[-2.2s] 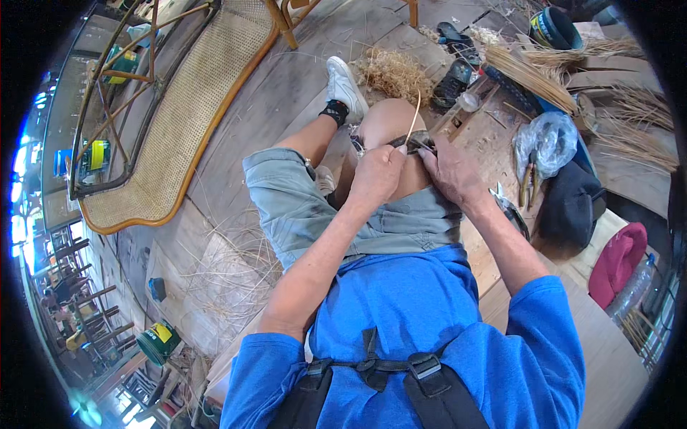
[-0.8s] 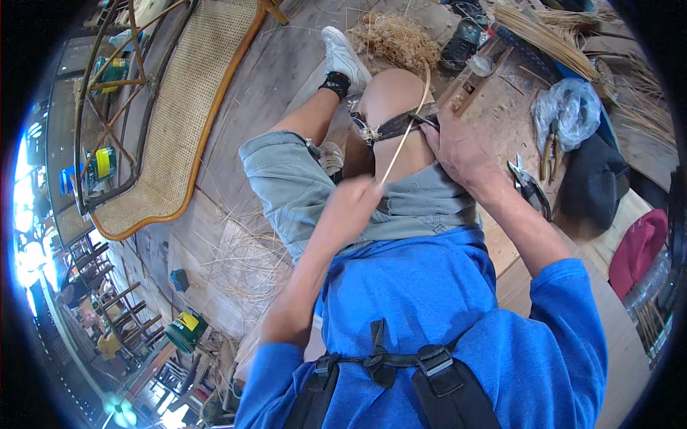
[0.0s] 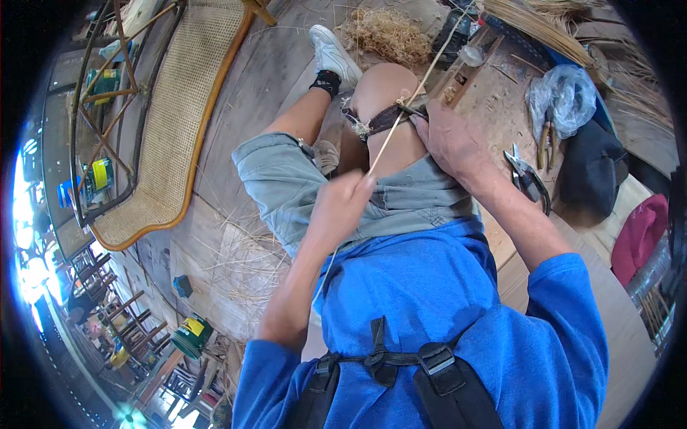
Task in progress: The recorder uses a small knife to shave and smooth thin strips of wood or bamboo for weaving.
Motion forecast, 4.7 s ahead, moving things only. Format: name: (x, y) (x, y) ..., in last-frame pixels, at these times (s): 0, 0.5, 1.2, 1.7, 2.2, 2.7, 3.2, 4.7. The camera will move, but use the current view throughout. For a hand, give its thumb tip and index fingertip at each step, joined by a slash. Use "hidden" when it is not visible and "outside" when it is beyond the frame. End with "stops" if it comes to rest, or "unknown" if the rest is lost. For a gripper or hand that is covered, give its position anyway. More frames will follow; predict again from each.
small dark-handled knife: (416, 114) (460, 83) (426, 118) (420, 115) (420, 115) (430, 100) (424, 109) (437, 90)
long thin pale rattan strip: (386, 142) (379, 159) (418, 95) (361, 191) (433, 79) (376, 183) (408, 130) (411, 104)
left hand: (369, 179)/(358, 194) (348, 243)/(339, 255) (406, 124)/(397, 137) (294, 306)/(289, 320) (401, 123)/(383, 137) (311, 299)/(310, 315) (397, 153)/(389, 166) (390, 133)/(386, 146)
right hand: (420, 118)/(435, 114) (456, 95)/(455, 96) (427, 121)/(442, 117) (420, 120)/(436, 116) (419, 121)/(434, 118) (436, 103)/(445, 103) (424, 114)/(439, 112) (434, 98)/(443, 88)

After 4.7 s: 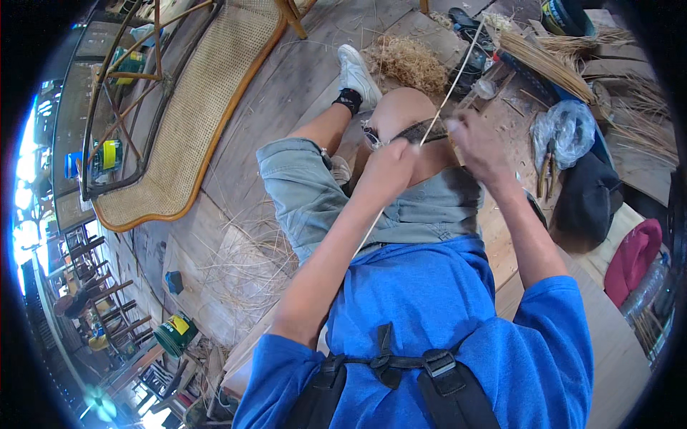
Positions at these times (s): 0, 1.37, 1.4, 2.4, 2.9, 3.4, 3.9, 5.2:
small dark-handled knife: (455, 116) (453, 122) (449, 125) (441, 130) (471, 109) (446, 134) (443, 135) (498, 129)
long thin pale rattan strip: (432, 125) (431, 122) (436, 121) (424, 147) (410, 165) (399, 185) (418, 150) (409, 147)
left hand: (410, 149)/(405, 162) (413, 169)/(401, 180) (427, 147)/(415, 157) (416, 167)/(402, 175) (368, 226)/(357, 239) (350, 251)/(340, 263) (400, 170)/(388, 172) (323, 205)/(330, 208)
right hand: (452, 122)/(460, 114) (457, 127)/(466, 124) (451, 130)/(462, 126) (441, 136)/(454, 133) (472, 114)/(476, 120) (445, 139)/(459, 141) (443, 139)/(456, 141) (492, 101)/(486, 102)

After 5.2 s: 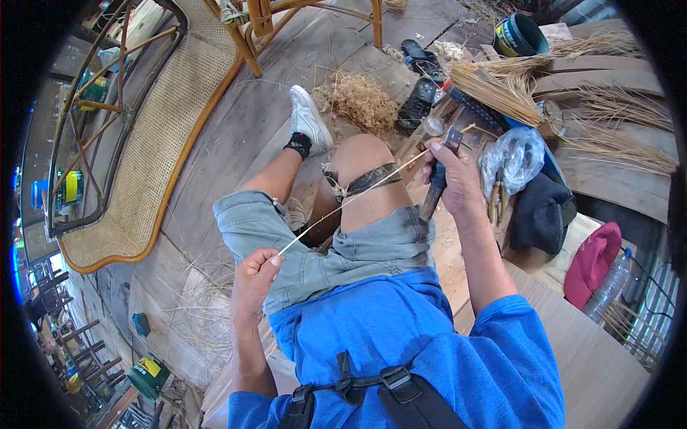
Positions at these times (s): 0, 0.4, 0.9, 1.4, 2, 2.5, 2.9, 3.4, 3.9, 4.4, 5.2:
small dark-handled knife: (440, 172) (440, 179) (424, 179) (415, 216) (359, 207) (493, 262) (494, 290) (437, 260) (375, 256) (360, 267) (358, 230)
long thin pale rattan strip: (354, 198) (376, 198) (377, 188) (360, 177) (355, 181) (305, 220) (307, 255) (305, 249) (313, 237) (310, 230) (324, 229)
left hand: (278, 258)/(284, 259) (321, 232)/(311, 209) (356, 207)/(362, 218) (339, 205)/(345, 213) (342, 209)/(346, 214) (287, 212)/(279, 195) (268, 255)/(261, 243) (296, 243)/(293, 238) (304, 250)/(305, 251) (309, 244)/(311, 245) (312, 256)/(316, 256)
right hand: (434, 145)/(429, 146) (433, 152)/(429, 156) (411, 151)/(411, 162) (405, 176)/(391, 192) (350, 195)/(345, 200) (498, 232)/(486, 243) (494, 269)/(487, 285) (419, 233)/(412, 243) (349, 231)/(339, 229) (329, 240)/(318, 239) (343, 203)/(332, 203)

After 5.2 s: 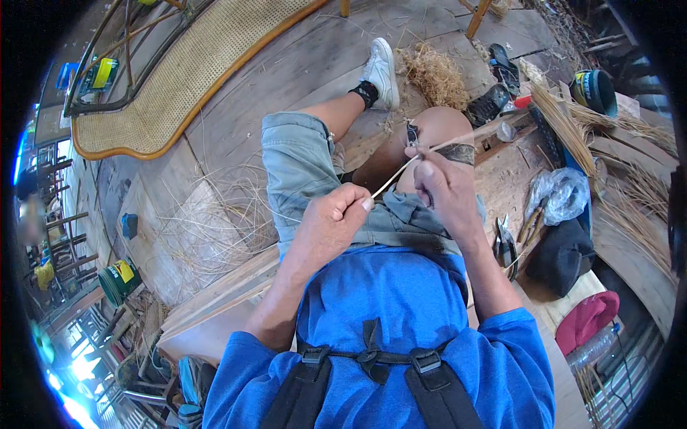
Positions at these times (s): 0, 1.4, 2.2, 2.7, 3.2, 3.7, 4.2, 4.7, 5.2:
small dark-handled knife: (427, 193) (410, 213) (424, 153) (448, 127) (485, 104) (454, 148) (417, 196) (413, 208) (423, 204)
long thin pale rattan strip: (392, 179) (377, 187) (399, 132) (304, 192) (350, 106) (251, 136) (390, 164) (296, 250) (367, 202)
left hand: (366, 202)/(368, 204) (359, 204)/(357, 203) (484, 171)/(477, 164) (188, 181)/(157, 192) (231, 174)/(230, 181) (229, 186)/(232, 179) (383, 170)/(380, 183) (377, 191)/(374, 188) (309, 258)/(312, 254)
right hand: (427, 160)/(407, 157) (396, 181)/(385, 183) (440, 120)/(422, 125) (446, 87)/(438, 94) (493, 63)/(488, 65) (574, 102)/(571, 98) (408, 168)/(398, 168) (396, 177)/(386, 171) (406, 181)/(394, 180)

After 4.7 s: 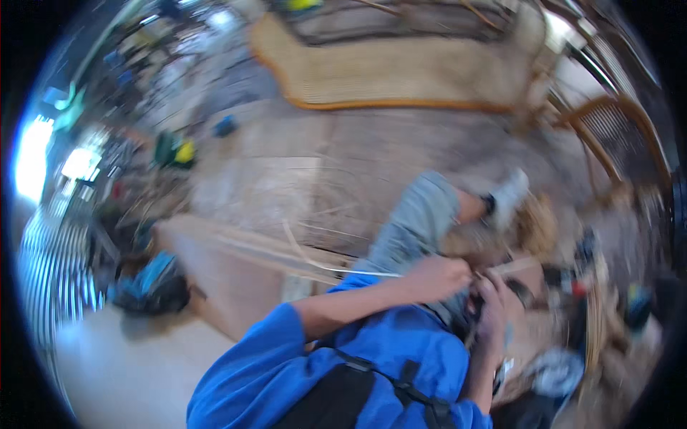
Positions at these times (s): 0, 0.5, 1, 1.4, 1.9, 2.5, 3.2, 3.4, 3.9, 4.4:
small dark-handled knife: (476, 308) (488, 309) (476, 317) (497, 322) (477, 337) (511, 333) (478, 324) (498, 319) (481, 333) (461, 337)
long thin pale rattan strip: (376, 273) (458, 282) (473, 281) (460, 294) (460, 297) (460, 293) (443, 286) (445, 285) (469, 295) (460, 293)
left hand: (466, 280)/(462, 277) (394, 287)/(393, 286) (462, 285)/(463, 273) (408, 296)/(408, 295) (438, 299)/(434, 297) (406, 291)/(404, 291) (380, 289)/(379, 289) (342, 278)/(342, 279) (458, 297)/(456, 295) (436, 294)/(433, 293)
right hand: (483, 281)/(477, 272) (491, 287)/(481, 281) (482, 286)/(477, 283) (504, 294)/(497, 291) (478, 302)/(475, 297) (526, 297)/(521, 295) (480, 288)/(475, 293) (505, 288)/(498, 292) (491, 297)/(482, 294) (463, 306)/(457, 292)

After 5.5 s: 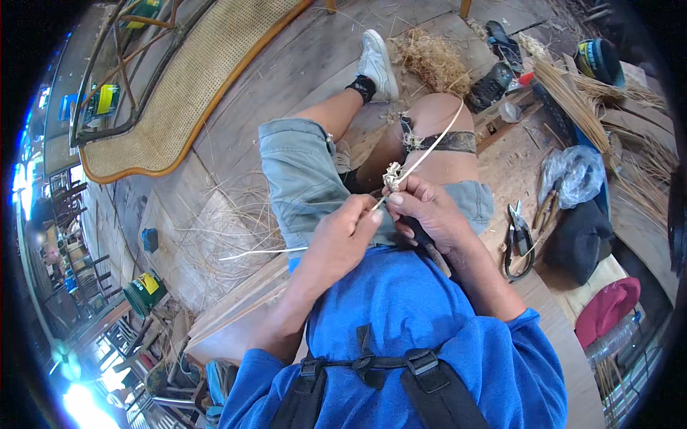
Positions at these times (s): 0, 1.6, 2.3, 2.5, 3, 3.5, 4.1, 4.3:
small dark-handled knife: (418, 232) (519, 157) (400, 256) (412, 246) (554, 142) (515, 114) (526, 158) hidden
long thin pale rattan strip: (379, 204) (261, 247) (285, 225) (267, 232) (286, 177) (201, 243) (166, 328) (184, 268)
left hand: (375, 213)/(371, 203) (243, 272)/(250, 276) (348, 195)/(338, 196) (327, 205)/(317, 209) (239, 212)/(244, 211) (186, 263)/(185, 264) (130, 350)/(137, 352) (190, 267)/(193, 273)
right hand: (393, 195)/(388, 196) (510, 125)/(503, 127) (368, 238)/(375, 229) (373, 214)/(376, 193) (559, 70)/(553, 75) (486, 54)/(491, 57) (512, 128)/(513, 131) (536, 152)/(536, 143)

